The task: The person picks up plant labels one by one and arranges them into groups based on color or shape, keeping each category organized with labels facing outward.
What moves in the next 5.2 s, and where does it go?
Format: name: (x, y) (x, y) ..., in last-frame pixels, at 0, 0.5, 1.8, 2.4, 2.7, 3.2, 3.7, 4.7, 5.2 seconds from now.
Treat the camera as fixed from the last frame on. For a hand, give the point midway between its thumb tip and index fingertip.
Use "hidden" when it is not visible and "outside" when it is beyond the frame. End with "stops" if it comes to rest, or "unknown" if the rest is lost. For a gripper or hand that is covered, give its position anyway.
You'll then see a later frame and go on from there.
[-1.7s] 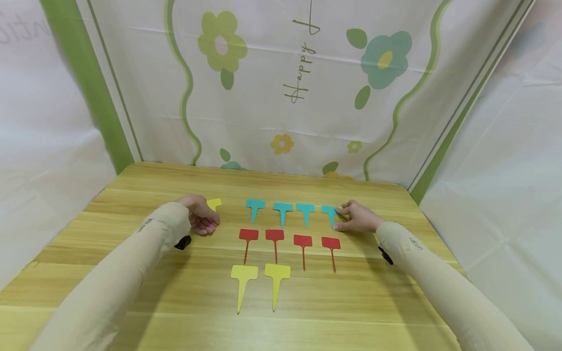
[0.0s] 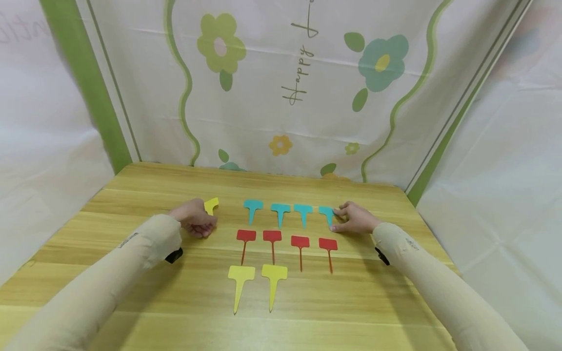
yellow T-shaped plant label: (211, 208) (224, 203) (283, 229) (296, 255) (294, 262) (299, 278) (302, 281) (305, 288) (302, 284)
left hand: (210, 228) (220, 228) (281, 259) (300, 282) (301, 288) (305, 306) (308, 314) (312, 325) (309, 324)

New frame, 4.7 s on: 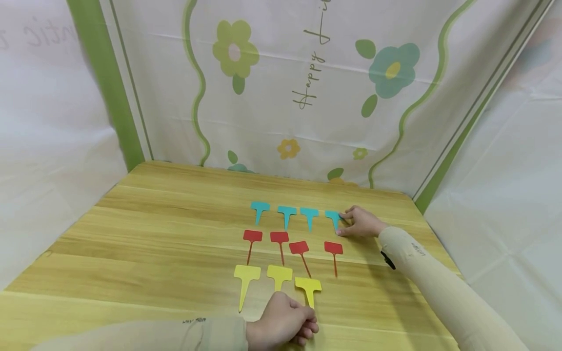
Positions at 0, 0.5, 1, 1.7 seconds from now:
left hand: (316, 327) (312, 326) (305, 303) unknown

